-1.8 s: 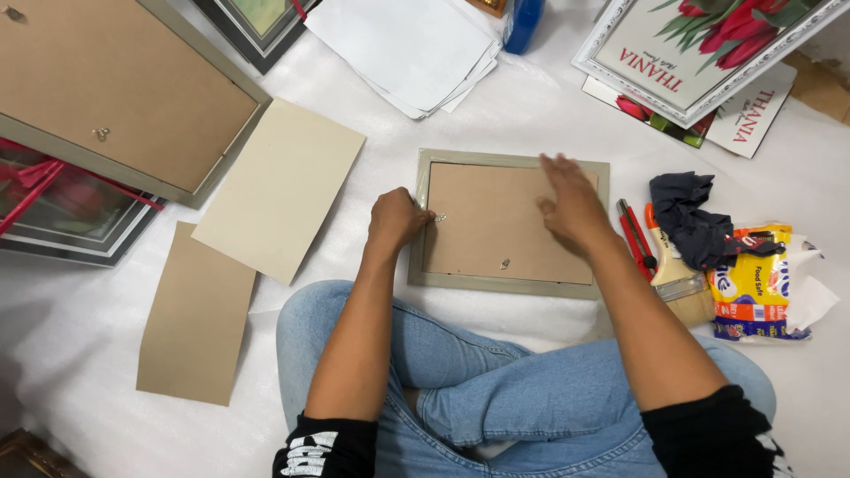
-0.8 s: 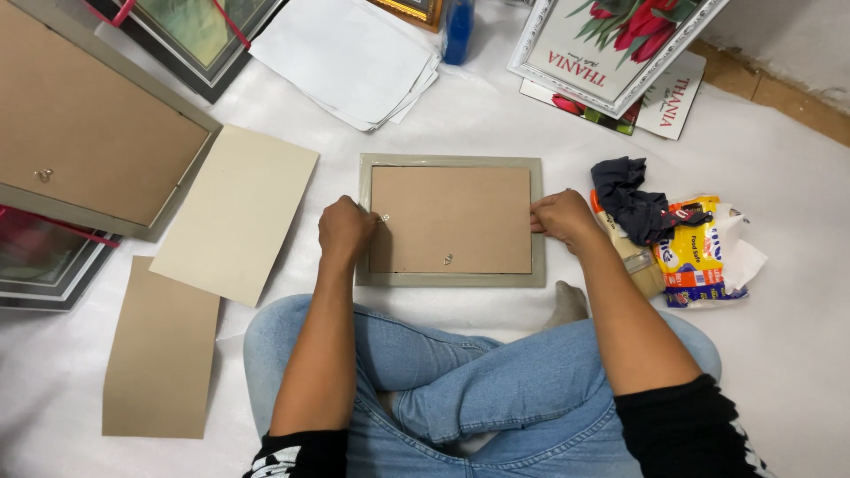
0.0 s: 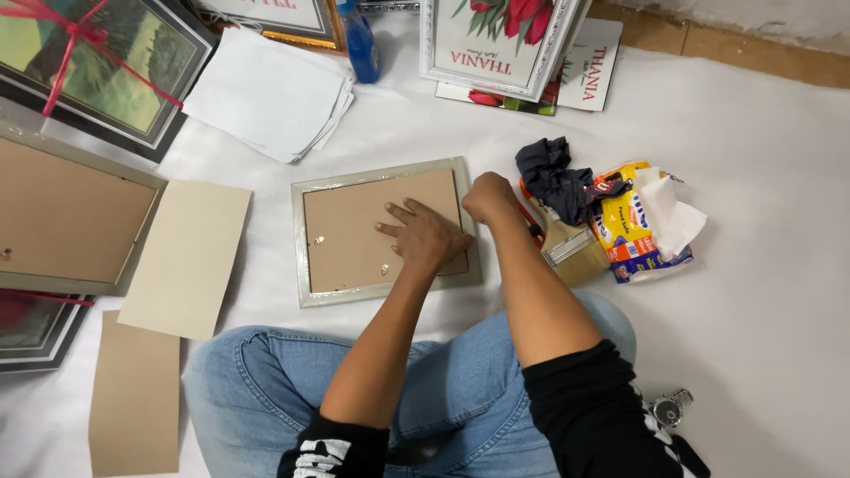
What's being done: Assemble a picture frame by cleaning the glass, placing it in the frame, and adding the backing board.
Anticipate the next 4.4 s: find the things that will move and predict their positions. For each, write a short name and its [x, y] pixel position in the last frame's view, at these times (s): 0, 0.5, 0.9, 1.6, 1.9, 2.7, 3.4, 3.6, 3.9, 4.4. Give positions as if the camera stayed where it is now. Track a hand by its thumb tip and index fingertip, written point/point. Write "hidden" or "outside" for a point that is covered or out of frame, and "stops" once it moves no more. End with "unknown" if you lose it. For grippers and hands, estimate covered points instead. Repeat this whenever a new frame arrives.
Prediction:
left hand: [469, 240]/[404, 203] [466, 237]/[407, 206] [466, 238]/[409, 205] [464, 240]/[406, 204] [446, 253]/[407, 208] [322, 250]/[308, 252] [320, 246]/[318, 257] [318, 243]/[322, 255] [320, 247]/[327, 251] [323, 252]/[326, 249]
right hand: [476, 203]/[481, 203] [460, 220]/[481, 223] [461, 219]/[481, 223] [468, 214]/[478, 222] [470, 218]/[478, 219] [474, 214]/[494, 213] [479, 210]/[488, 216] [481, 209]/[489, 211] [481, 211]/[486, 211] [478, 211]/[482, 208]

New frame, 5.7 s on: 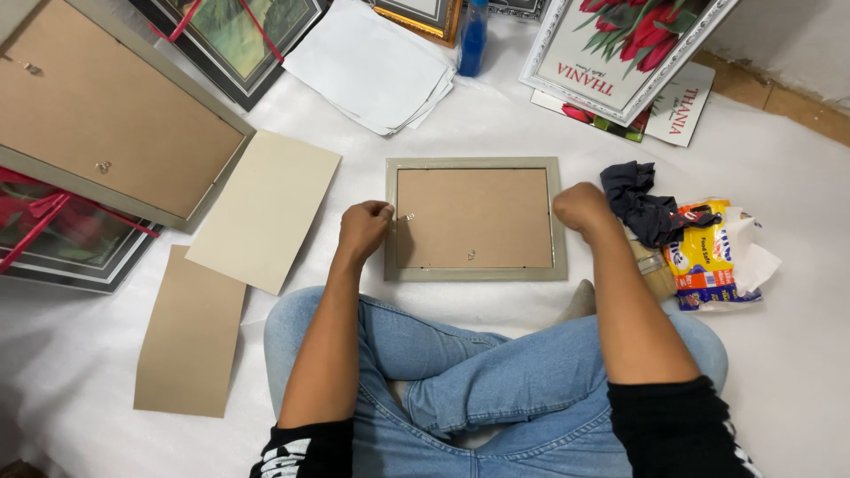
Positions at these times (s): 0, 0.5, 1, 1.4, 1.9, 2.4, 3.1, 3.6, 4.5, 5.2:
paintbrush with orange handle: [643, 254] [643, 254] [643, 254] [622, 261] [618, 255] [627, 176] [440, 228] [444, 244] [543, 227] [447, 219]
left hand: [388, 212]/[386, 212] [386, 190]/[378, 187] [384, 189]/[384, 196] [387, 192]/[373, 186] [398, 221]/[382, 215] [404, 212]/[382, 216] [405, 222]/[386, 222] [405, 223]/[387, 223] [404, 220]/[386, 221] [397, 217]/[383, 223]
right hand: [564, 217]/[558, 202] [643, 210]/[639, 206] [607, 219]/[614, 217] [620, 236]/[635, 232] [618, 240]/[635, 233] [654, 139]/[650, 159] [464, 255]/[453, 246] [466, 267]/[451, 263] [540, 243]/[540, 247] [475, 236]/[465, 227]

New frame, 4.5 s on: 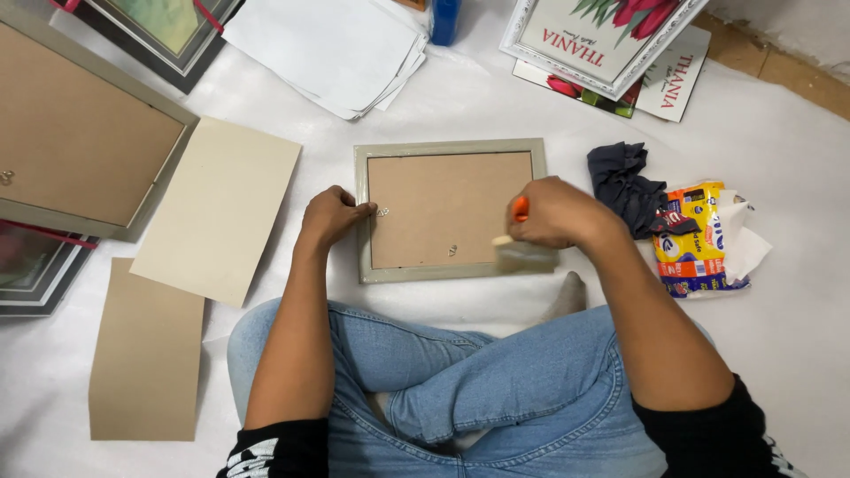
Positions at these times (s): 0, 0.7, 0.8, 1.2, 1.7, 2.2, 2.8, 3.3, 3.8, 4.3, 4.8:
paintbrush with orange handle: [521, 239] [419, 237] [436, 214] [365, 246] [355, 172] [437, 130] [556, 150] [566, 176] [531, 234] [436, 278] [379, 297]
left hand: [371, 209]/[352, 209] [364, 205]/[350, 211] [353, 199]/[348, 209] [339, 188]/[339, 192] [333, 195]/[340, 186] [349, 195]/[345, 187] [356, 189]/[347, 190] [357, 187]/[348, 188] [354, 185]/[339, 181] [339, 174]/[287, 160] [333, 168]/[282, 165]
right hand: [518, 235]/[519, 237] [447, 233]/[436, 221] [454, 218]/[449, 206] [384, 239]/[383, 237] [381, 154]/[378, 154] [464, 121]/[462, 118] [572, 145]/[568, 138] [580, 168]/[578, 169] [531, 225]/[542, 232] [443, 281]/[450, 280] [392, 286]/[392, 280]

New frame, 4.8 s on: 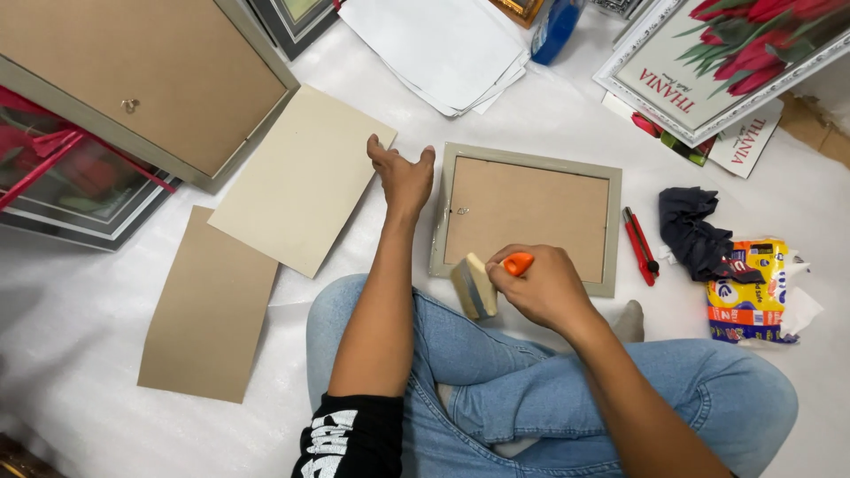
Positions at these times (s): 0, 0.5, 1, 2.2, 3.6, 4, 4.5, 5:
paintbrush with orange handle: [483, 279] [456, 228] [484, 139] [650, 214] [777, 319] stops
left hand: [428, 152]/[375, 139] [425, 151]/[376, 140] [424, 149]/[390, 143] [430, 153]/[396, 145] [459, 216]/[426, 190] [514, 246]/[491, 210] [510, 225]/[493, 199] [484, 183]/[471, 162]
right hand: [494, 271]/[489, 267] [467, 228]/[465, 223] [499, 136]/[494, 132] [665, 222]/[660, 209] [825, 386]/[814, 372] outside outside [688, 287]/[678, 269]

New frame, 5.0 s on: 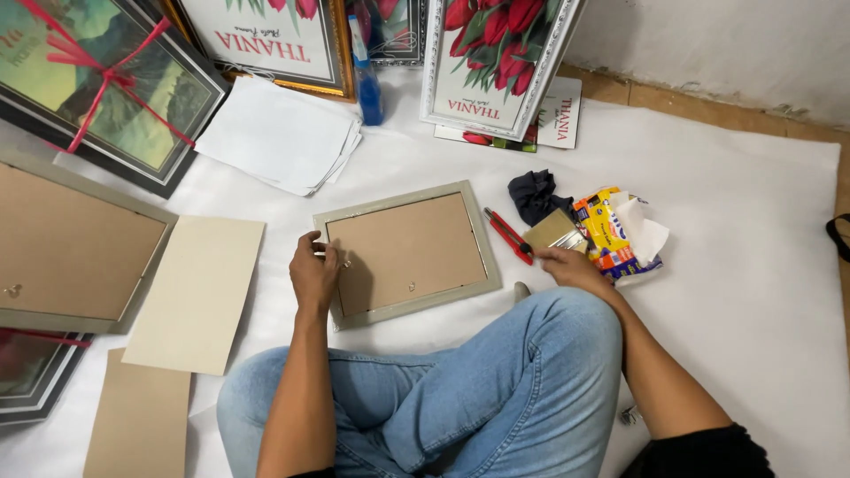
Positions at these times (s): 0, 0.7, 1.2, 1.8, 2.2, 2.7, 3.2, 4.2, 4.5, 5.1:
white tissue: [643, 231] [643, 231] [643, 231] [643, 231] [643, 231] [655, 237] [621, 156] [389, 194] [376, 197] [379, 202]
dark crumpled cloth: [537, 197] [535, 223] [538, 214] stops
left hand: [330, 249]/[318, 236] [326, 242]/[314, 232] [330, 239]/[316, 229] [331, 237]/[314, 226] [330, 235]/[314, 226] [327, 235]/[313, 226] [352, 221]/[340, 208] [352, 204]/[348, 209] [372, 226]/[360, 200] [370, 227]/[364, 211]
right hand: [545, 264]/[538, 252] [551, 245]/[561, 243] [573, 227]/[567, 200] [564, 243]/[558, 221] [592, 232]/[590, 223] [659, 243]/[687, 251] [654, 169]/[654, 171] [425, 182]/[431, 166] [404, 200]/[402, 179] [416, 224]/[411, 219]

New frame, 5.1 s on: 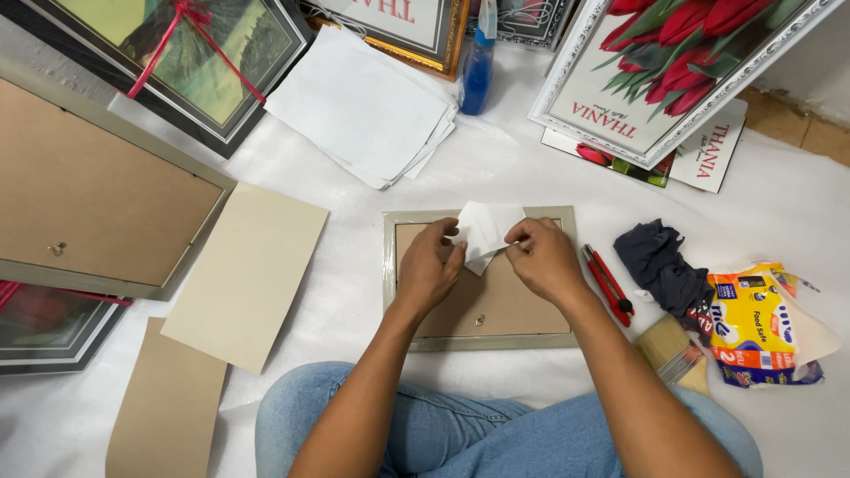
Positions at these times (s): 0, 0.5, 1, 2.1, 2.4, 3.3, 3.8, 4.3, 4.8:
white tissue: [486, 232] [491, 231] [491, 238] [456, 224] [452, 240] [483, 242] [480, 261] [480, 242] [481, 258]
left hand: [461, 247]/[456, 223] [453, 246]/[447, 231] [468, 248]/[467, 201] [442, 223]/[436, 210] [431, 229]/[433, 213] [459, 240]/[458, 220] [444, 254]/[464, 249] [444, 225]/[443, 212] [450, 253]/[460, 253]
right hand: [514, 252]/[508, 243] [514, 291]/[500, 255] [531, 247]/[501, 247] [492, 238]/[504, 236] [487, 251]/[495, 250] [502, 233]/[502, 221] [516, 247]/[502, 241] [494, 245]/[496, 236] [506, 249]/[499, 242]

